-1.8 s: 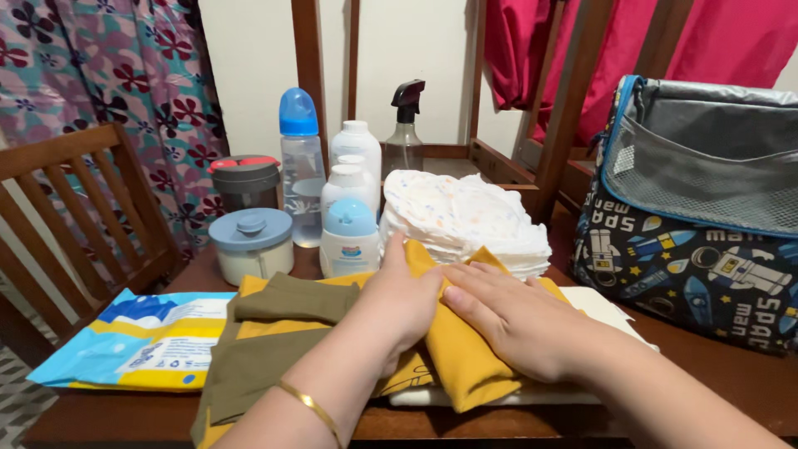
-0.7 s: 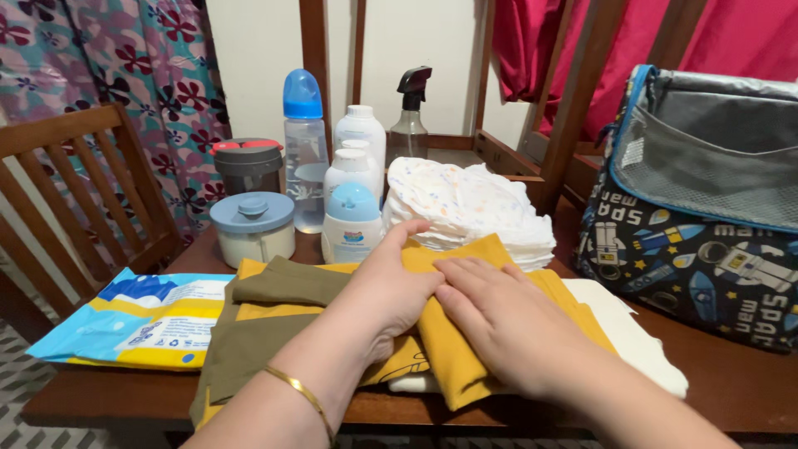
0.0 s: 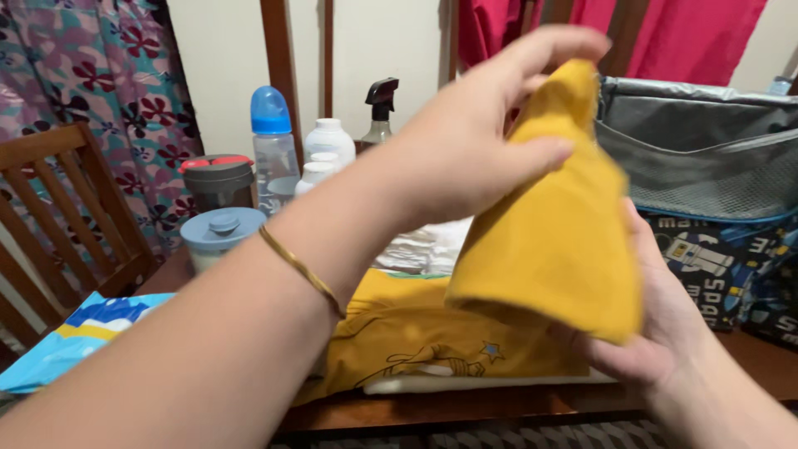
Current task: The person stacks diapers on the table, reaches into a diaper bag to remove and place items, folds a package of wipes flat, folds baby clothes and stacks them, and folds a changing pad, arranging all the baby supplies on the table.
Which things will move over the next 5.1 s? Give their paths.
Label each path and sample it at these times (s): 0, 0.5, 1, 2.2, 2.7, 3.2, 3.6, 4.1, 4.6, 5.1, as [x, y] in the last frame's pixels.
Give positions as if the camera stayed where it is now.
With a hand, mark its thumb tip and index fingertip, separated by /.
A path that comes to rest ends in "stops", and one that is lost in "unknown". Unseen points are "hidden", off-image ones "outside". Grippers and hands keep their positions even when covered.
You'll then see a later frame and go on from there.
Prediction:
mustard yellow baby shorts: [555, 231] [479, 313] [506, 308] [414, 253] [416, 261] [420, 270] [436, 252] stops
light blue baby underwear: hidden hidden hidden [450, 300] [473, 313] [451, 309] [442, 306] [477, 314] [472, 315] [470, 318]
left hand: [548, 159]/[582, 60] [449, 277]/[433, 238] [492, 363]/[482, 335] [396, 215]/[374, 230] [397, 216]/[373, 231] [399, 216]/[377, 232] [425, 223]/[402, 240] stops
right hand: [612, 208]/[535, 214] [547, 281]/[520, 305] [598, 246]/[573, 270] [475, 279]/[464, 272] [496, 302]/[492, 282] [460, 322]/[449, 287] [450, 326]/[443, 282] [536, 306]/[524, 297] [520, 319]/[523, 301] [513, 313]/[521, 300]

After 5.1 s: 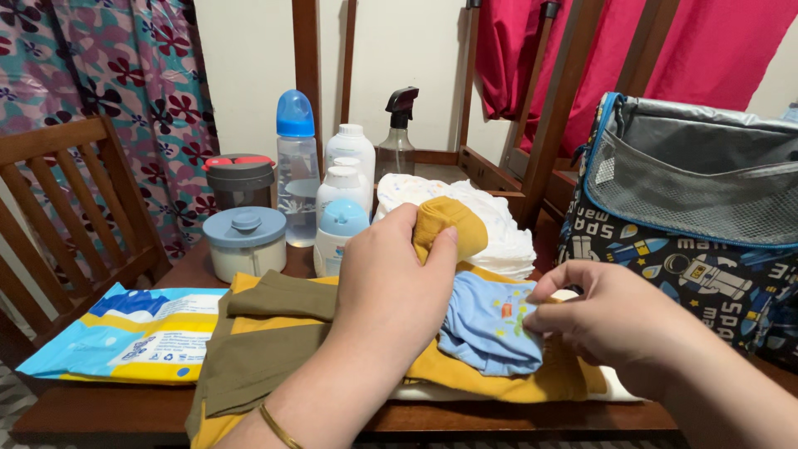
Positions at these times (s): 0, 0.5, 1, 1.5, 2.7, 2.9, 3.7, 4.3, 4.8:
mustard yellow baby shorts: [464, 256] [557, 366] [491, 291] [497, 304] [506, 340] [507, 335] [493, 349] [475, 328] [483, 326]
light blue baby underwear: [491, 323] [528, 344] hidden hidden hidden hidden hidden hidden hidden
left hand: [452, 229]/[426, 245] [518, 279]/[504, 280] [537, 356]/[539, 325] [573, 372]/[542, 351] [487, 321]/[448, 268] [483, 317]/[447, 270] [478, 317]/[452, 274] [481, 317]/[438, 258] [477, 289]/[444, 259]
right hand: [528, 321]/[535, 309] [538, 255]/[531, 283] [523, 274]/[517, 269] [532, 278]/[538, 262] [510, 295]/[502, 283] [522, 271]/[523, 252] [478, 299]/[467, 286] [481, 341]/[488, 301] [465, 405]/[496, 306]

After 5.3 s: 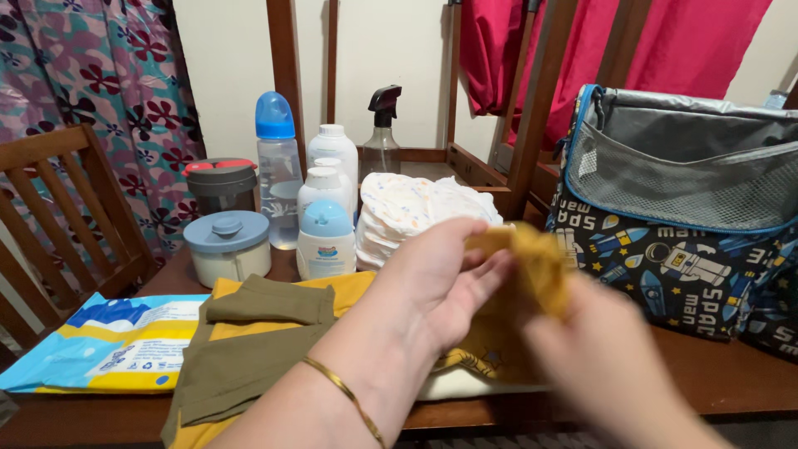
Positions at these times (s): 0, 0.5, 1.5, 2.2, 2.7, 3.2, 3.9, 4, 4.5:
mustard yellow baby shorts: [517, 293] [547, 247] [469, 314] [475, 308] [478, 317] [479, 322] [450, 312] [433, 311] [486, 309]
left hand: [479, 227]/[482, 232] [483, 197]/[510, 215] [461, 337]/[422, 313] [438, 323]/[398, 282] [445, 329]/[438, 291] [449, 331]/[412, 284] [450, 380]/[419, 354] [440, 411]/[418, 368] [393, 394]/[384, 382]
right hand: [531, 315]/[538, 293] [596, 210]/[551, 218] [501, 295]/[492, 299] [522, 298]/[520, 281] [565, 295]/[559, 291] [549, 317]/[546, 298] [434, 303]/[438, 259] [434, 312]/[439, 259] [425, 322]/[438, 257]

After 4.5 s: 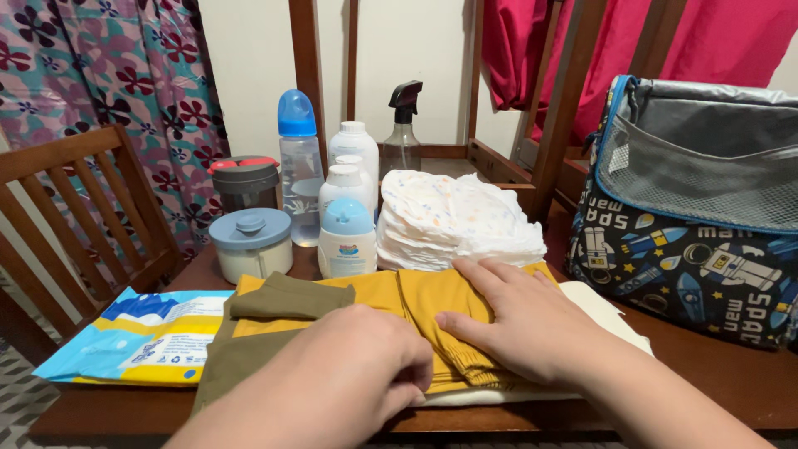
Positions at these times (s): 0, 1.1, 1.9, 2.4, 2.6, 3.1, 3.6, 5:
yellow baby shirt with olive sleeves: [349, 299] [330, 359] [353, 360] [352, 357] [346, 358] [349, 359] [351, 357] [357, 328]
left hand: [413, 394]/[405, 382] [242, 332]/[240, 319] [226, 278]/[221, 276] [246, 331]/[231, 340] [244, 316]/[223, 323] [205, 404]/[165, 417] [216, 362]/[192, 375] [207, 301]/[229, 262]
right hand: [447, 321]/[460, 255] [324, 333]/[321, 310] [320, 330]/[316, 316] [326, 321]/[321, 306] [317, 332]/[319, 310] [313, 343]/[318, 310] [319, 335]/[320, 313] [420, 236]/[407, 229]

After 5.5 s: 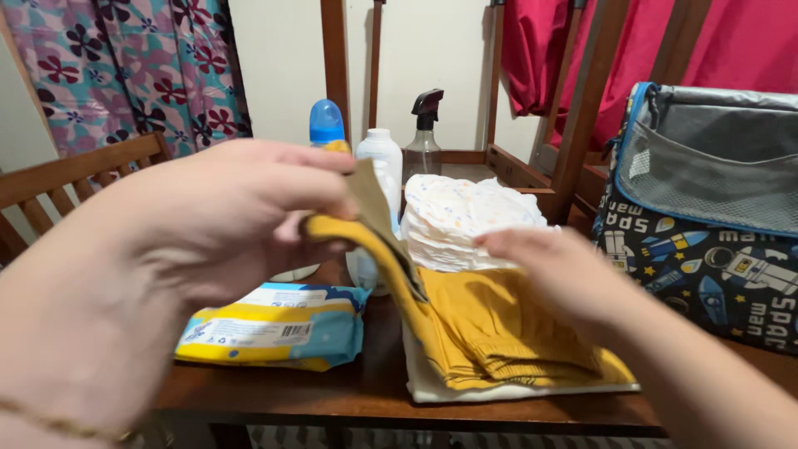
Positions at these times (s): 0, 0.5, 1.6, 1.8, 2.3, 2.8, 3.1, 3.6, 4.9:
yellow baby shirt with olive sleeves: [405, 293] [492, 270] [570, 328] [557, 326] [530, 321] [519, 329] [533, 338] [553, 344] [535, 337]
left hand: [352, 211]/[359, 181] [626, 276]/[602, 258] [573, 339]/[527, 266] [589, 354]/[530, 265] [557, 353]/[494, 260] [502, 387]/[443, 271] [561, 274]/[504, 245] [560, 293]/[506, 260] [526, 290]/[484, 266]
right hand: [486, 243]/[473, 242] [560, 221]/[543, 245] [567, 284]/[567, 299] [562, 295]/[584, 282] [525, 282]/[508, 261] [505, 296]/[512, 263] [522, 295]/[510, 272] [523, 290]/[509, 263] [522, 292]/[509, 263]

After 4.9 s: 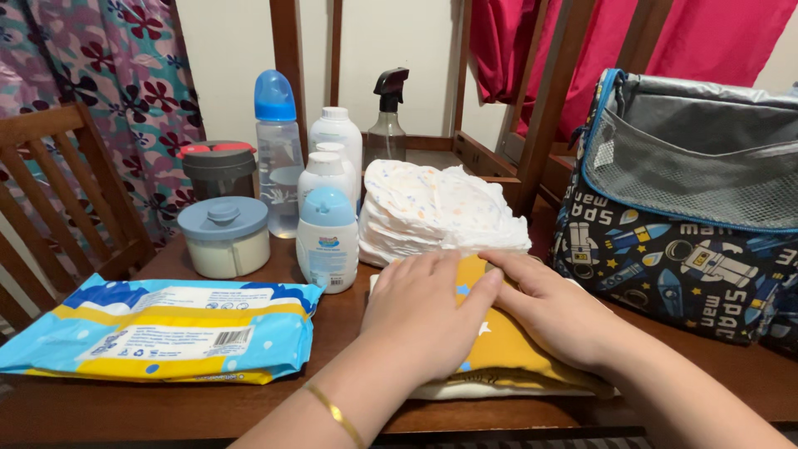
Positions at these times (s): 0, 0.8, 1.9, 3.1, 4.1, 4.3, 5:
yellow baby shirt with olive sleeves: [499, 331] [515, 340] [518, 354] [492, 313] [507, 290] [512, 244] [457, 167]
left hand: [491, 281]/[450, 255] [538, 270]/[492, 257] [562, 274]/[514, 269] [439, 261]/[439, 279] [475, 273]/[500, 264] [471, 219]/[499, 218] [419, 123]/[415, 129]
right hand: [488, 283]/[476, 252] [497, 282]/[475, 261] [501, 291]/[479, 278] [522, 259]/[513, 254] [551, 268]/[537, 276] [566, 220]/[532, 244] [488, 164]/[483, 149]

